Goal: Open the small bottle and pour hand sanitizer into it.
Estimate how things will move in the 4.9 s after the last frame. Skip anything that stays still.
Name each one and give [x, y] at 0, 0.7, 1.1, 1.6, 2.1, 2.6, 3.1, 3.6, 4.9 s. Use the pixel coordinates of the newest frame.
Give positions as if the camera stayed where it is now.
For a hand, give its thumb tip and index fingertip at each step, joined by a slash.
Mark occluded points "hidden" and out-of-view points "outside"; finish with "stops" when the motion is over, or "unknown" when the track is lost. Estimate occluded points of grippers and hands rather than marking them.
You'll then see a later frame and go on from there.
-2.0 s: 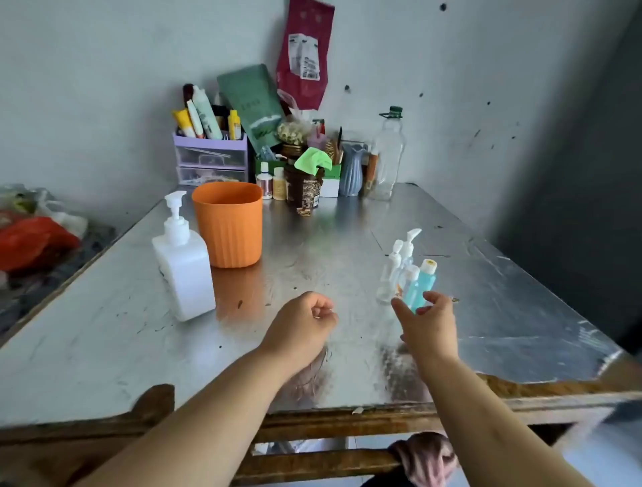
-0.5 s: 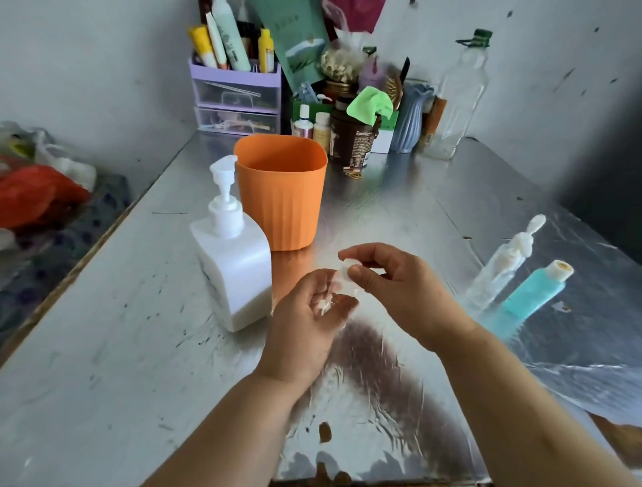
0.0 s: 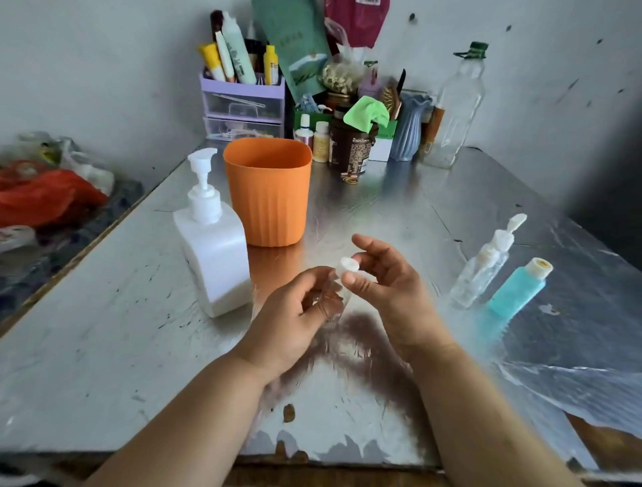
small clear plastic bottle: [333, 297] [338, 296] [336, 296] [336, 296] [321, 282] [316, 288] [198, 291] [142, 295] [305, 231]
small white bottle cap: [349, 265] [356, 266] [351, 263] [353, 265] [359, 278] [366, 293] [373, 309] hidden hidden
white hand sanitizer pump bottle: [216, 254] [216, 254] [216, 254] [216, 254] [216, 254] [216, 254] [216, 254] [232, 269] [346, 306]
left hand: [341, 297]/[341, 272] [340, 298]/[344, 274] [336, 298]/[339, 272] [337, 296]/[340, 271] [325, 285]/[320, 262] [323, 297]/[315, 270] [219, 304]/[201, 264] [162, 297]/[145, 268] [315, 242]/[310, 209]
right hand: [338, 277]/[350, 241] [344, 268]/[340, 261] [351, 263]/[349, 236] [355, 261]/[349, 236] [394, 256]/[394, 242] [384, 275]/[382, 260] [215, 256]/[261, 214] [221, 269]/[248, 220] [330, 133]/[312, 188]

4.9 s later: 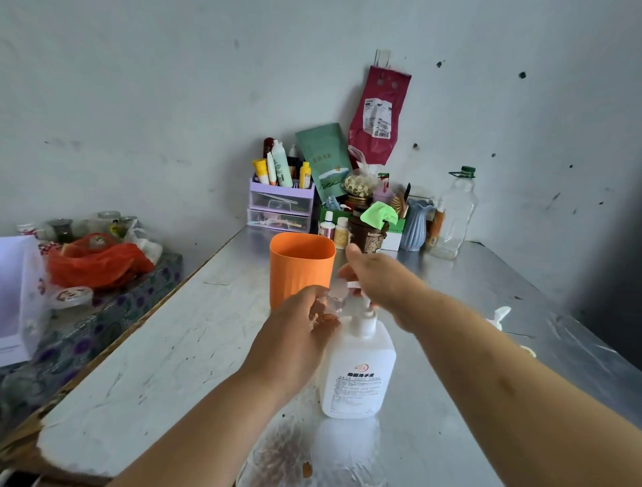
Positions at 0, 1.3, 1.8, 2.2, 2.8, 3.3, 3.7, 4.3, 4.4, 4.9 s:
right hand: [350, 241]/[335, 275] [366, 272]/[345, 310] [360, 279]/[340, 314] [361, 275]/[343, 309] [360, 277]/[340, 308] [357, 278]/[341, 308] [358, 279]/[342, 311] [356, 283]/[343, 313] [354, 284]/[342, 311] [360, 268]/[335, 312]

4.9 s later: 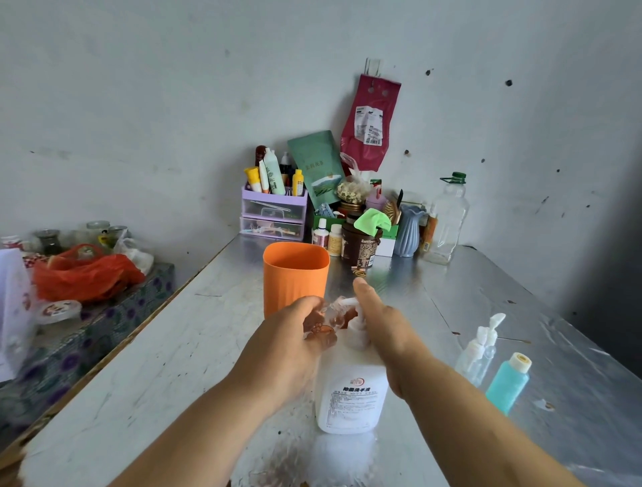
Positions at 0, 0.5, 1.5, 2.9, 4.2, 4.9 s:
right hand: [355, 281]/[331, 326] [357, 290]/[339, 319] [355, 291]/[338, 323] [353, 287]/[335, 322] [357, 292]/[344, 321] [354, 287]/[336, 320]

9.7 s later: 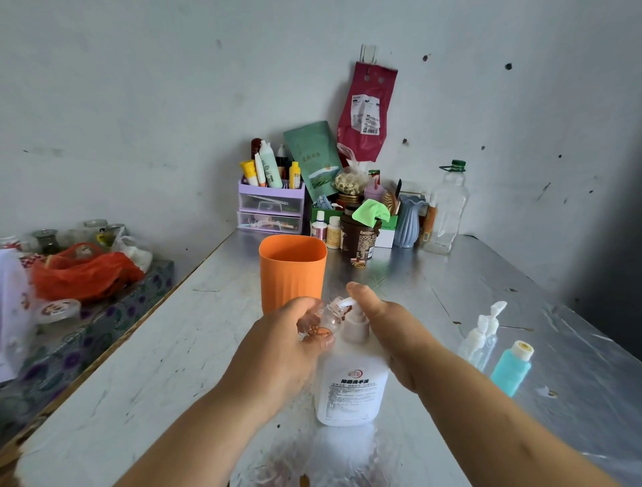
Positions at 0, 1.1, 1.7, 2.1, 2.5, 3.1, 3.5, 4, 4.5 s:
right hand: [346, 283]/[339, 317] [356, 292]/[338, 304] [346, 297]/[330, 310] unknown

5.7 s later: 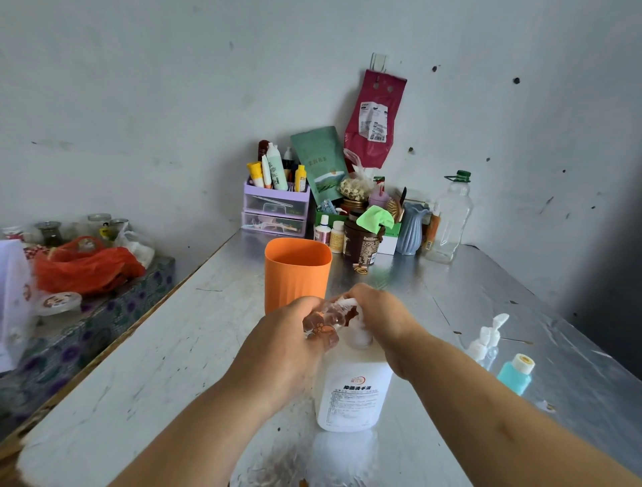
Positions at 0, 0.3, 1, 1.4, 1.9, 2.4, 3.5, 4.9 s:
right hand: [352, 296]/[339, 309] [352, 296]/[335, 312] [353, 297]/[342, 310] [350, 290]/[343, 314] [361, 283]/[335, 316] [353, 292]/[335, 324] [352, 292]/[334, 321] [350, 296]/[344, 316]

